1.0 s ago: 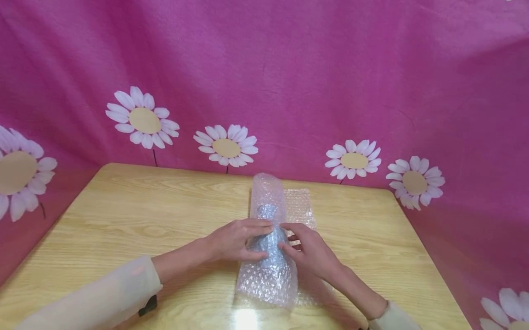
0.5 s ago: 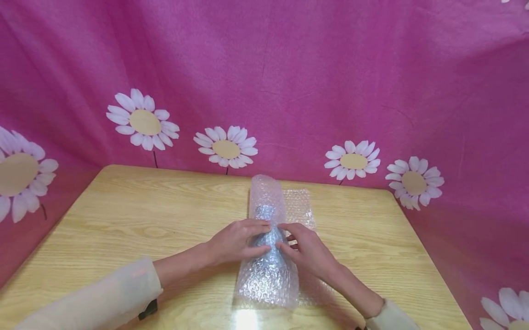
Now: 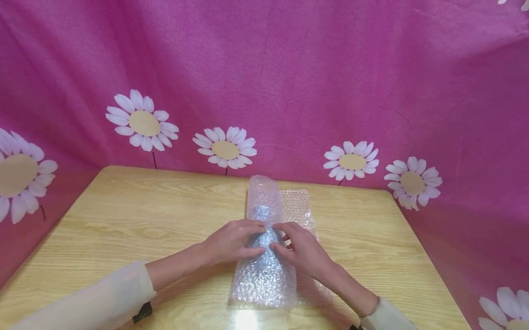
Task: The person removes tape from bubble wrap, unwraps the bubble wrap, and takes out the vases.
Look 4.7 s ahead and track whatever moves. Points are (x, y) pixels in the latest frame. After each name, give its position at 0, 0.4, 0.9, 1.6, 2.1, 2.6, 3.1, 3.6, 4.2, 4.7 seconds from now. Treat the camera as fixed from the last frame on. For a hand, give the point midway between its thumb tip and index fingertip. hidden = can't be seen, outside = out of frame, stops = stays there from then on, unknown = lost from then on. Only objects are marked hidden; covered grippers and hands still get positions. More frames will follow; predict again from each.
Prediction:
light blue ceramic vase: (265, 241) (260, 241) (260, 242) (260, 241) (255, 242) (249, 242) (250, 242) (249, 242) (243, 242) (239, 243)
sheet of bubble wrap: (271, 244) (268, 243) (269, 243) (268, 244) (267, 243) (265, 243) (265, 243) (264, 244) stops
left hand: (269, 237) (259, 238) (260, 239) (261, 237) (255, 239) (247, 240) (247, 240) (254, 231) (244, 231) (239, 232)
right hand: (275, 232) (265, 233) (271, 231) (270, 232) (262, 233) (252, 234) (263, 230) (262, 231) (253, 230) (247, 231)

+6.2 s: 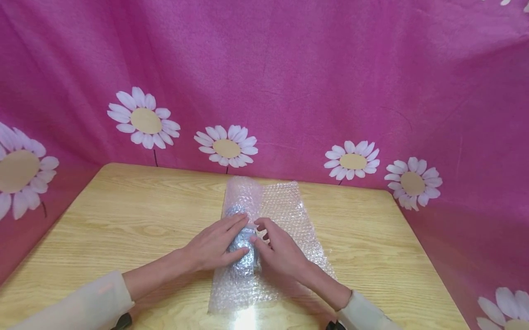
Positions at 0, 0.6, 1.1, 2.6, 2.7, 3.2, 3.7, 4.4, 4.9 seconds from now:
sheet of bubble wrap: (262, 242) (263, 242) (262, 242) (261, 241) (261, 241) (259, 240) (258, 240) (252, 241) (250, 241)
left hand: (252, 230) (252, 230) (251, 231) (249, 224) (247, 223) (237, 220) (229, 216) (212, 215) (206, 215)
right hand: (256, 227) (273, 240) (274, 247) unknown

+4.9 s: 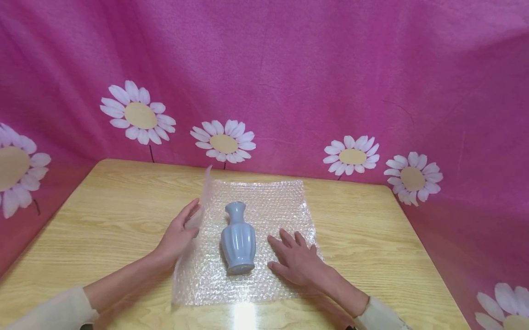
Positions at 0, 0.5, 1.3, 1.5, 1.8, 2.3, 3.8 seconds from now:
left hand: (203, 212) (195, 212) (187, 210) (186, 208) (186, 208) (189, 209) (219, 210)

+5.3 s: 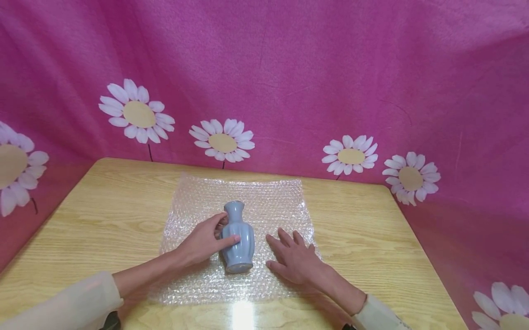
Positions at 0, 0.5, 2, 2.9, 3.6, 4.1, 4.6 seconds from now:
light blue ceramic vase: (236, 238) (236, 238) (241, 241) (244, 247) (242, 247) (234, 232) (225, 217)
left hand: (239, 222) (244, 225) (246, 232) (250, 239) (249, 240) (242, 226) (231, 212)

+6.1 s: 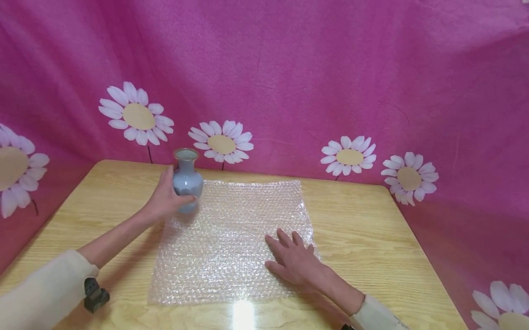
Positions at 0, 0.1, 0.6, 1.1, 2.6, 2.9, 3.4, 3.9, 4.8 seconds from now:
light blue ceramic vase: (188, 182) (186, 181) (179, 175) (173, 171) (159, 169) (158, 169) (158, 169) (155, 169) (154, 170)
left hand: (194, 178) (193, 178) (186, 173) (180, 169) (168, 168) (167, 169) (166, 167) (164, 167) (160, 171)

